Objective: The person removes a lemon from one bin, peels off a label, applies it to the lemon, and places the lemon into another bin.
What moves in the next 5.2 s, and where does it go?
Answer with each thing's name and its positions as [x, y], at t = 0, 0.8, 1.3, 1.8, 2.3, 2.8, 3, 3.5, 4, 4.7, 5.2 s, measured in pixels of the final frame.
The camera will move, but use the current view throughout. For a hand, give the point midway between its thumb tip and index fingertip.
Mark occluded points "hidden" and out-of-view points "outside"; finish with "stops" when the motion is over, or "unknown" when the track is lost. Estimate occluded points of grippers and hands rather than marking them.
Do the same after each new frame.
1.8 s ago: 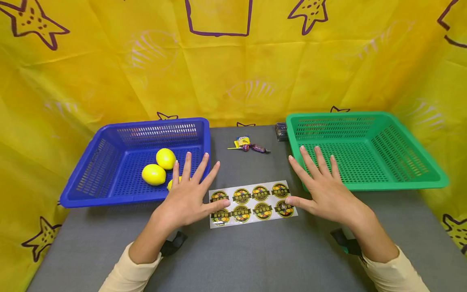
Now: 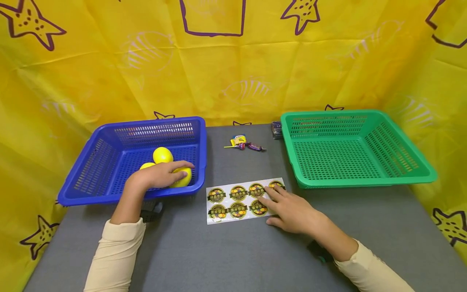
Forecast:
yellow lemon: [181, 176] [231, 171] [247, 173] stops
round black and gold sticker: [216, 195] [216, 195] [216, 195] [216, 195] [216, 195] [232, 192] [233, 192] [245, 171] [251, 161] stops
white sticker sheet: [248, 200] [256, 202] stops
left hand: [187, 171] [233, 176] [247, 180] [255, 178] [231, 188] [226, 196] [229, 195] [238, 168] [245, 156] [245, 159] [243, 161]
right hand: [261, 210] [268, 211] [269, 212] [268, 212] [268, 211] [269, 212] [268, 212] [260, 194] [249, 166] [247, 168] [248, 162]

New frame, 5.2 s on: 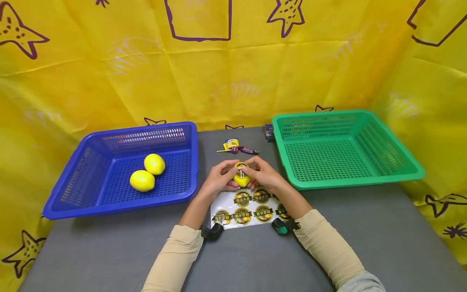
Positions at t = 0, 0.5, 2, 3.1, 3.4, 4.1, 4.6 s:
yellow lemon: [242, 175] [241, 174] [255, 143] [290, 144] stops
yellow lemon: [142, 181] [142, 181] [142, 181] [142, 181] [142, 181] [145, 180] [146, 172]
round black and gold sticker: [242, 170] [241, 170] [257, 140] [287, 140] [288, 141] stops
left hand: [236, 165] [231, 166] [198, 173] [197, 173] [182, 169] [146, 182] [151, 171]
right hand: [241, 166] [243, 168] [250, 143] [284, 143] [283, 139] [281, 174] [280, 174]

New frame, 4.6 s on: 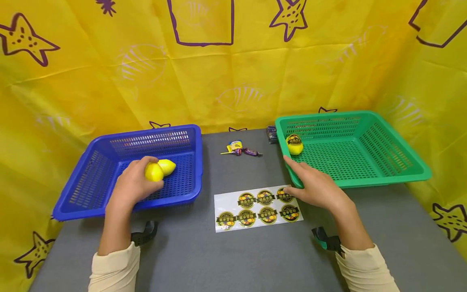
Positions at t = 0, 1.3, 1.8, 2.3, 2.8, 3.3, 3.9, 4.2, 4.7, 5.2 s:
yellow lemon: [153, 173] [247, 166] [254, 166] [254, 166] [254, 166] [253, 166] [253, 168] stops
round black and gold sticker: [246, 200] [246, 200] [246, 200] [248, 198] [242, 178] [251, 161] [252, 165] stops
left hand: [157, 172] [247, 164] [243, 186] [245, 201] [245, 175] [247, 154] [250, 159] [248, 159] [247, 160] [244, 164]
right hand: [283, 174] [278, 168] [264, 208] [265, 210] [265, 207] [257, 169] [251, 170] [251, 165] stops

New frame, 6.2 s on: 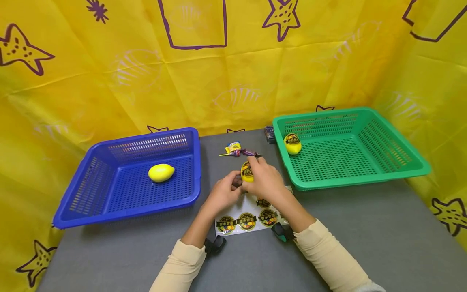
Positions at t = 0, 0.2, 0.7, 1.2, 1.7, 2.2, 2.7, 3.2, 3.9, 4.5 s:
yellow lemon: [249, 172] [251, 165] [313, 131] [309, 142] stops
yellow lemon: [161, 173] [161, 173] [161, 173] [161, 173] [161, 173] [161, 172] [166, 159] [171, 145] [244, 169] [247, 169]
round black and gold sticker: [247, 170] [251, 162] [312, 125] [307, 137] stops
left hand: [241, 180] [242, 183] [249, 193] [249, 197] [234, 185] [161, 165] unknown
right hand: [243, 171] [247, 162] [305, 128] [303, 139] [302, 139] [316, 150] [304, 186] stops

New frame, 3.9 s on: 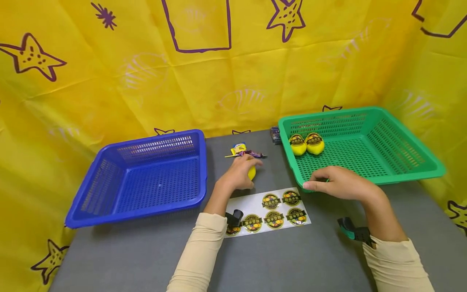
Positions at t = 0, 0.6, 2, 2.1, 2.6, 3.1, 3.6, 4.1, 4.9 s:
round black and gold sticker: [271, 201] [271, 201] [273, 202] [271, 198] [255, 173] [249, 163] [248, 165] [250, 166] [249, 169]
left hand: [255, 176] [255, 174] [271, 204] [270, 200] [248, 167] [242, 157] [241, 160] [242, 164] [234, 171]
right hand: [308, 191] [308, 191] [285, 216] [285, 218] [283, 218] [265, 188] [246, 159] [250, 162] [246, 167]

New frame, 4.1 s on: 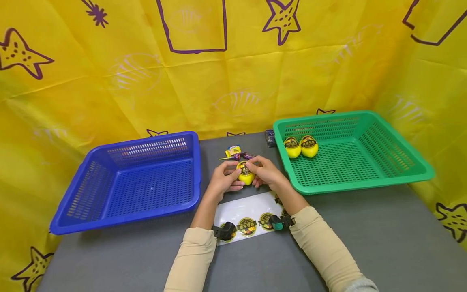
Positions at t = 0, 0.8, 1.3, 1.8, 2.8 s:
yellow lemon: [246, 174] [245, 176] [263, 166] [333, 136] hidden
round black and gold sticker: [244, 169] [245, 172] [264, 164] [332, 130] hidden
left hand: [237, 167] [229, 173] [214, 174] [201, 178] unknown
right hand: [244, 165] [240, 169] [259, 166] [327, 135] unknown

